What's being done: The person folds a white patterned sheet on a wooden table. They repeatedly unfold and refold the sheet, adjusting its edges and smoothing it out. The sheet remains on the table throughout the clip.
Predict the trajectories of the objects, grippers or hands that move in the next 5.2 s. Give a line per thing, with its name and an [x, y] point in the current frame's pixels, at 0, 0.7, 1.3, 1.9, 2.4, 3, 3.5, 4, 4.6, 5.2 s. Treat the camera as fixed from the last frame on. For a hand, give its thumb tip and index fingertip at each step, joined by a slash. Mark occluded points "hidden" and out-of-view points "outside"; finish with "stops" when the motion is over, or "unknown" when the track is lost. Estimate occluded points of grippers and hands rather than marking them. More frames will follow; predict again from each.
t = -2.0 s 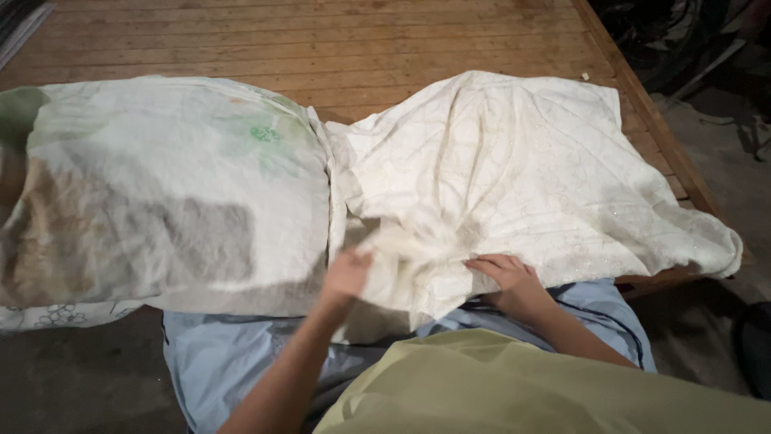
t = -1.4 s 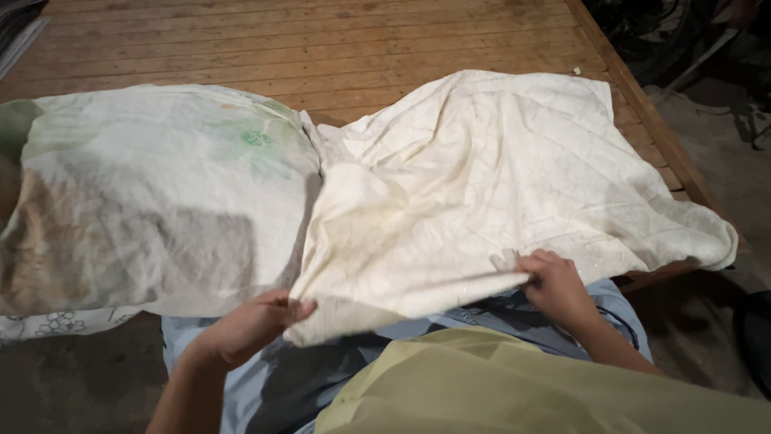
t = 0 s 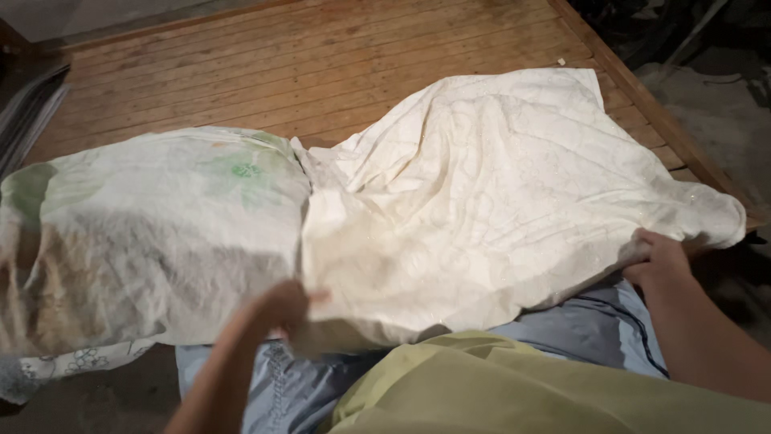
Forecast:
white patterned sheet: [494, 211] [476, 205] [458, 135] [477, 157] [494, 190] [483, 185] [426, 175] [426, 188] [440, 193] [457, 188]
left hand: [326, 302]/[312, 321] [351, 280]/[376, 280] [374, 155]/[356, 167] [350, 183]/[362, 196] [358, 259]/[355, 264] [416, 269]/[386, 234] [325, 198]/[366, 200] [379, 236]/[367, 233] [409, 282]/[408, 280] [440, 265]/[435, 254]
right hand: [642, 226]/[629, 230] [607, 205]/[589, 206] [551, 131]/[544, 131] [611, 174]/[613, 177] [699, 193]/[677, 213] [657, 169]/[675, 186] [410, 266]/[400, 247] [479, 275]/[449, 244] [577, 271]/[543, 239] [603, 204]/[616, 182]

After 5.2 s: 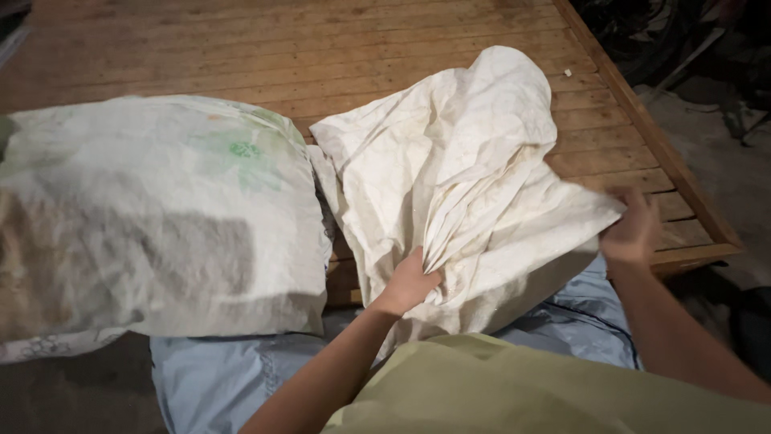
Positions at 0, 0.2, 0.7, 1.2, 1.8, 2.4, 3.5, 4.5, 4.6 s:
white patterned sheet: [455, 195] [449, 193] [457, 193] [450, 193] [447, 190] [448, 195] [432, 195] [427, 200] [429, 202]
left hand: [435, 275]/[428, 262] [427, 291]/[419, 276] [437, 290]/[434, 268] [421, 319]/[423, 305] [406, 246]/[422, 227] [441, 235]/[467, 192] [394, 244]/[356, 209] [374, 247]/[381, 240] [375, 244]/[374, 247]
right hand: [598, 220]/[613, 200] [584, 257]/[599, 235] [478, 240]/[476, 252] [416, 251]/[401, 210] [420, 311]/[398, 282] [513, 152]/[477, 155] [544, 237]/[548, 221] [540, 260]/[535, 267] [526, 261]/[518, 270]

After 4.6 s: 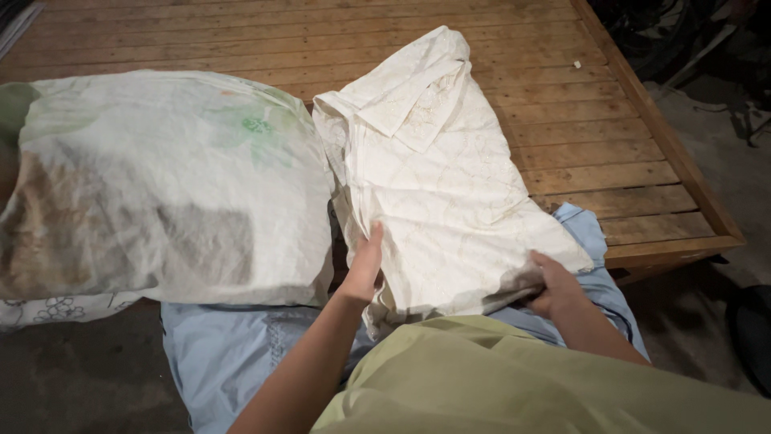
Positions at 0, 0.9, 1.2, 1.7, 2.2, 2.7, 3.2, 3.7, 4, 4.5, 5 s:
white patterned sheet: [436, 189] [474, 169] [475, 168] [474, 165] [493, 175] [500, 182] [498, 192] [498, 190] [493, 182] stops
left hand: [382, 229]/[380, 232] [404, 248]/[401, 250] [380, 215]/[380, 220] [405, 206]/[406, 207] [418, 237]/[416, 240] [382, 240]/[381, 233] [383, 255]/[371, 251] [370, 158]/[364, 160] [394, 119]/[382, 124] [357, 88]/[354, 103] [405, 209]/[360, 211]
right hand: [532, 250]/[522, 260] [557, 224]/[592, 200] [537, 258]/[594, 253] [560, 243]/[585, 230] [606, 222]/[638, 199] [488, 250]/[489, 210] [473, 191]/[486, 178] [422, 143]/[429, 134] [409, 199]/[390, 179] [436, 223]/[422, 189] [512, 262]/[527, 223]

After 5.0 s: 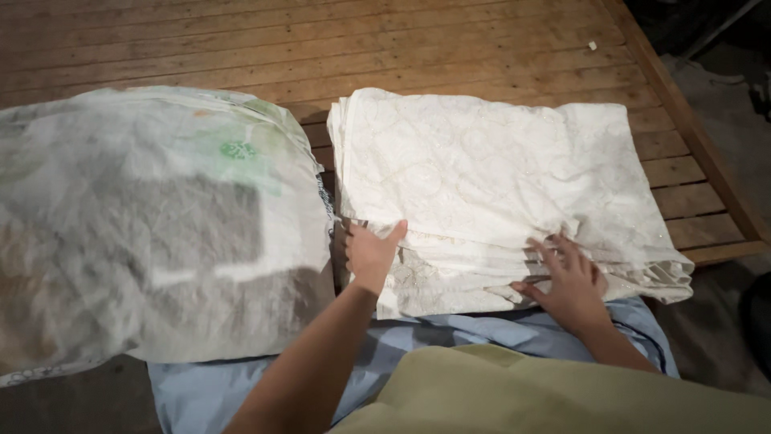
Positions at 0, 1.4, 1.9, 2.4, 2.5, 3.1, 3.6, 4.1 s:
left hand: [404, 229]/[356, 230] [376, 242]/[370, 240] [387, 210]/[397, 221] [367, 252]/[354, 258] [367, 254]/[364, 252] [374, 282]/[354, 272] [373, 262]/[371, 263] [371, 263]/[371, 265]
right hand: [523, 287]/[539, 244] [482, 266]/[480, 229] [432, 241]/[426, 208] [487, 173]/[480, 144] [484, 174]/[474, 147] [505, 160]/[500, 132] [502, 159]/[497, 132] [495, 165]/[490, 138]

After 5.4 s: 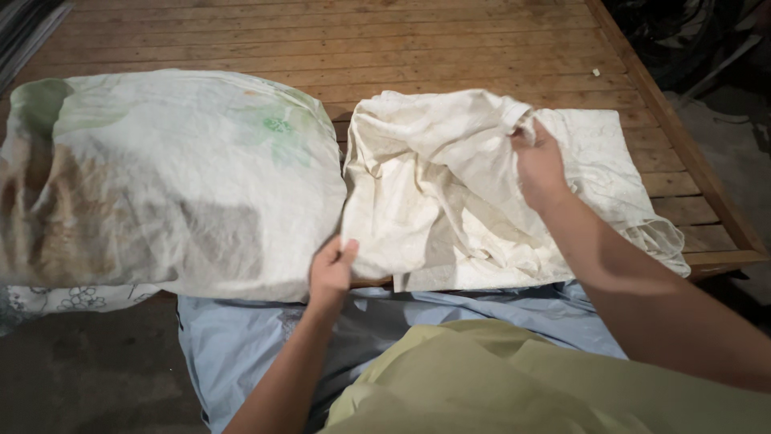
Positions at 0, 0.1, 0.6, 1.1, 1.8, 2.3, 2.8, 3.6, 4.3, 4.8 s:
white patterned sheet: [500, 193] [496, 190] [495, 189] [509, 194] [503, 162] [495, 195] [488, 197] [498, 185] [493, 196] [491, 192]
left hand: [352, 245]/[356, 242] [332, 242]/[344, 235] [368, 265]/[361, 266] [427, 198]/[432, 182] [401, 236]/[396, 236] [354, 218]/[374, 214] [396, 218]/[409, 217] [389, 203]/[401, 202] [395, 248]/[389, 232] [427, 194]/[419, 151]
right hand: [510, 135]/[507, 116] [521, 130]/[519, 109] [540, 121]/[540, 98] [418, 229]/[421, 186] [555, 66]/[556, 51] [435, 239]/[429, 204] [477, 243]/[449, 267] [571, 152]/[570, 142] [603, 203]/[602, 200] [568, 253]/[562, 258]

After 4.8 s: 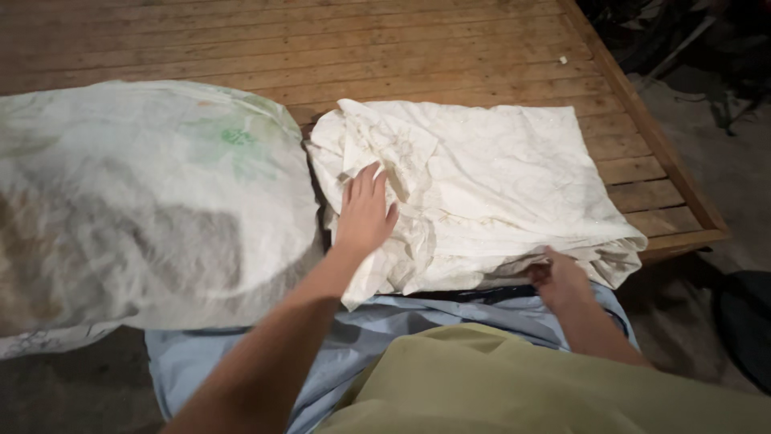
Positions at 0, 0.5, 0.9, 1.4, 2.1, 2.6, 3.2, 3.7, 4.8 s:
left hand: [398, 202]/[387, 159] [385, 195]/[369, 193] [384, 242]/[374, 244] [360, 208]/[363, 172] [370, 237]/[376, 199] [332, 209]/[305, 189] [349, 262]/[322, 234] [359, 163]/[350, 167] [342, 120]/[332, 131]
right hand: [546, 247]/[541, 253] [524, 240]/[515, 252] [448, 244]/[454, 204] [467, 239]/[466, 231] [477, 250]/[475, 243] [544, 243]/[539, 227] [561, 264]/[553, 256] [569, 181]/[564, 174] [534, 128]/[537, 144]

